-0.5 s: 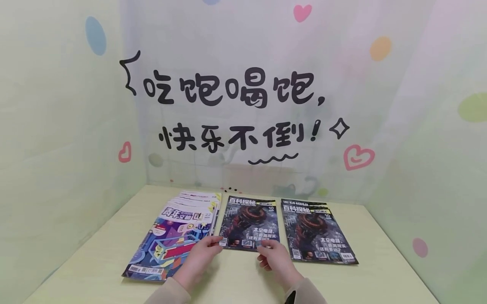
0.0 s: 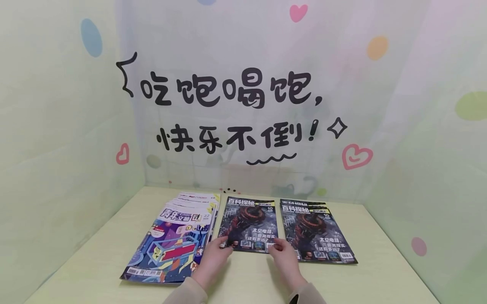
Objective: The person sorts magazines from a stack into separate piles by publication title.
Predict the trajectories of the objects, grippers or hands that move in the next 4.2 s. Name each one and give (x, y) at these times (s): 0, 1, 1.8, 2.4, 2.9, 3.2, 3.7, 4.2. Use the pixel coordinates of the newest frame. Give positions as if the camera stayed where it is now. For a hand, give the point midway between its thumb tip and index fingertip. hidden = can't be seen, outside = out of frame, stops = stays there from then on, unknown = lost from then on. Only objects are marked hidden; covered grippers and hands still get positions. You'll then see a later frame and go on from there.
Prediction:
left hand: (222, 241) (218, 244) (214, 244) stops
right hand: (263, 241) (261, 246) (270, 245) (272, 245) (273, 246) (272, 248) stops

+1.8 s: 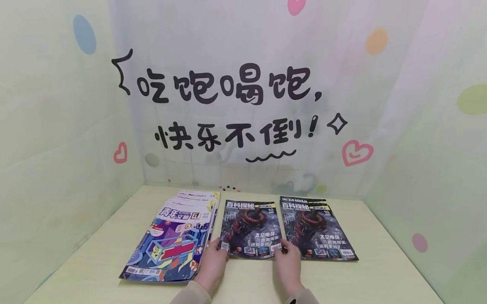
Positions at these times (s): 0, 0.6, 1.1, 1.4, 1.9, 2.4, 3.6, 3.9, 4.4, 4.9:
dark sci-fi cover magazine: (250, 228) (250, 229) (249, 227) (249, 227) (249, 228) (249, 228) (255, 222) (264, 221) (283, 225) (302, 227)
left hand: (213, 242) (214, 243) (212, 243) (211, 243) (210, 242) (211, 242) (218, 240) (227, 239) (247, 243) (266, 244)
right hand: (270, 242) (272, 243) (273, 244) (272, 245) (272, 247) (273, 247) (281, 244) (290, 245) (312, 249) (330, 251)

